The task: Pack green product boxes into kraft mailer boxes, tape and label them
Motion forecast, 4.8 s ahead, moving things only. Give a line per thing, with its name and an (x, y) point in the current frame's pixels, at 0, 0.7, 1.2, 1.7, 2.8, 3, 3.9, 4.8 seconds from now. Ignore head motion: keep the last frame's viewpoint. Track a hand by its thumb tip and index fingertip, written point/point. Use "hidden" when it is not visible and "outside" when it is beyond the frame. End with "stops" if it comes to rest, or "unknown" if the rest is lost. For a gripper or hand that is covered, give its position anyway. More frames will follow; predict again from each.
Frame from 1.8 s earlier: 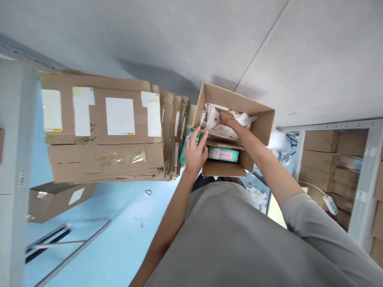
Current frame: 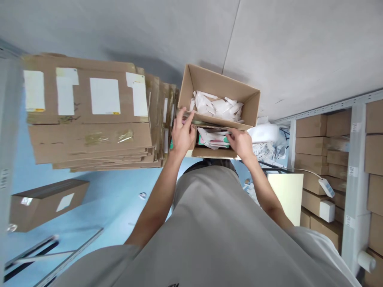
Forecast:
small kraft mailer box: (215, 142) (214, 141) (214, 141) (215, 143) (260, 171) (280, 192) (295, 215) (294, 214)
green product box: (215, 141) (215, 141) (215, 141) (215, 141) (252, 169) (270, 188) (285, 211) hidden
white packing paper: hidden hidden (211, 104) (215, 138) (260, 169) (280, 190) (296, 214) hidden
left hand: (193, 127)/(194, 111) (191, 127)/(193, 113) (190, 126)/(194, 112) (195, 127)/(193, 111) (243, 159)/(241, 159) (270, 176)/(269, 177) (292, 207)/(292, 204) (295, 203)/(303, 200)

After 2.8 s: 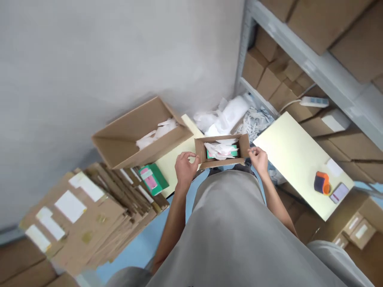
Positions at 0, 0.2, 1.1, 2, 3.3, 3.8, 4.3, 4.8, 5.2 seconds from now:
small kraft mailer box: (222, 151) (264, 149) (306, 152) (304, 151) (302, 150) (302, 150) (302, 150) (300, 150) (307, 155)
green product box: (222, 153) (261, 150) (301, 155) hidden hidden hidden hidden hidden hidden
white packing paper: (220, 149) (261, 147) (302, 150) hidden hidden hidden hidden hidden hidden
left hand: (196, 156)/(196, 158) (240, 145)/(239, 146) (292, 148)/(290, 145) (293, 141)/(299, 132) (290, 140)/(288, 140) (289, 139)/(287, 140) (287, 139)/(287, 140) (286, 139)/(285, 139) (292, 143)/(291, 143)
right hand: (248, 150)/(250, 153) (285, 157)/(283, 161) (309, 163)/(306, 165) (312, 161)/(322, 158) (312, 161)/(308, 159) (313, 162)/(308, 161) (313, 162)/(310, 164) (313, 161)/(308, 163) (320, 165)/(314, 166)

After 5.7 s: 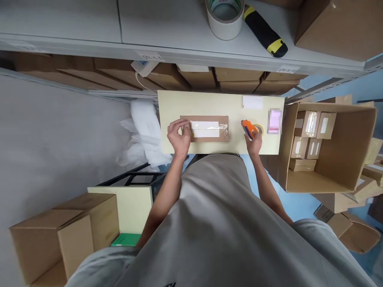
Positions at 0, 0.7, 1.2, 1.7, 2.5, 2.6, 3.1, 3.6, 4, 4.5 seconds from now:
small kraft mailer box: (205, 128) (204, 129) (188, 130) stops
orange and blue tape dispenser: (251, 129) (251, 128) (207, 128) (177, 131) (177, 148) (178, 148) (182, 147) (183, 145) (183, 145) (201, 145)
left hand: (186, 125)/(189, 124) (198, 129)/(201, 128) (195, 146)/(199, 147) (177, 149)/(178, 147) (151, 137)/(158, 139) (154, 137)/(161, 138) (156, 136)/(162, 137) (158, 134)/(162, 136) (162, 133)/(164, 136) (149, 126)/(149, 131)
right hand: (245, 135)/(250, 131) (247, 133)/(250, 130) (199, 141)/(207, 130) (169, 144)/(181, 139) (174, 162)/(184, 152) (176, 162)/(184, 151) (182, 160)/(187, 149) (183, 158)/(191, 150) (182, 158)/(192, 150) (200, 154)/(213, 151)

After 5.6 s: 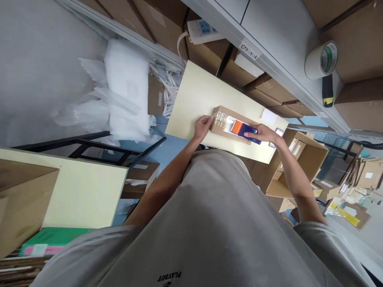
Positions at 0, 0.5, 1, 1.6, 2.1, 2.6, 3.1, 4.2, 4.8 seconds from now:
small kraft mailer box: (232, 125) (231, 127) (230, 127) (230, 127) (230, 127) (231, 128) (232, 126) (232, 127) (241, 119)
orange and blue tape dispenser: (245, 132) (245, 132) (272, 144) (255, 138) (259, 134) (260, 137) stops
left hand: (215, 117)/(209, 119) (219, 119)/(214, 120) (214, 120)/(210, 120) (213, 119)/(209, 120) (212, 119)/(209, 119) (213, 117)/(210, 116) (228, 126)/(217, 117) (215, 120)/(214, 113) (215, 124)/(216, 119)
right hand: (242, 135)/(250, 137) (242, 137)/(249, 139) (268, 147)/(274, 152) (252, 142)/(255, 143) (254, 138)/(255, 136) (256, 140)/(256, 136) (240, 129)/(244, 131) (247, 131)/(247, 134) (249, 136)/(248, 139)

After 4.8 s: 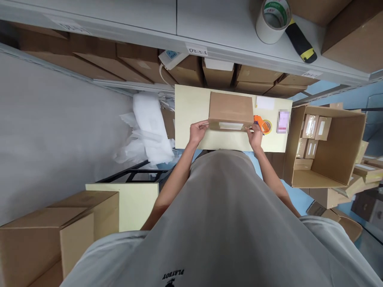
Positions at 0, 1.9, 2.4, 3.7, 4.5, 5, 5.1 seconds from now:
small kraft mailer box: (231, 112) (233, 120) (219, 113) (210, 107) stops
orange and blue tape dispenser: (262, 125) (262, 125) (262, 125) (253, 145) (260, 158) (264, 162) (264, 162)
right hand: (246, 126)/(247, 130) (243, 131)/(246, 130) (242, 127)/(244, 125) (253, 150)/(250, 150) (262, 168)/(259, 159) (267, 172)/(264, 167) (267, 172)/(265, 167)

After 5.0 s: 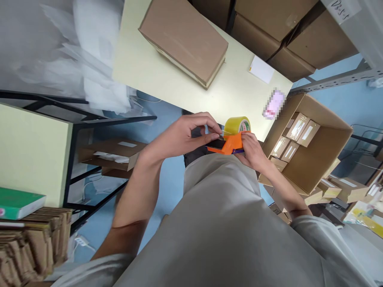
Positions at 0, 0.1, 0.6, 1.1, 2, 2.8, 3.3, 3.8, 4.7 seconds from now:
small kraft mailer box: (184, 41) (184, 41) (184, 41) (184, 41) (184, 41) (182, 30) (187, 39) (187, 47) hidden
orange and blue tape dispenser: (232, 139) (231, 138) (229, 137) (235, 130) (232, 105) (228, 109) (214, 111) (245, 86) (201, 95)
left hand: (199, 127)/(198, 125) (201, 129)/(199, 128) (211, 132)/(209, 133) (185, 106)/(183, 111) (179, 69)/(184, 75) (188, 67)/(191, 69) (189, 66)/(184, 64) (191, 68)/(185, 69) unknown
right hand: (230, 153)/(230, 146) (230, 153)/(230, 146) (232, 150)/(230, 145) (234, 139)/(239, 138) (228, 113)/(232, 113) (225, 118)/(228, 119) (212, 120)/(212, 119) (242, 91)/(242, 92) (205, 105)/(201, 101)

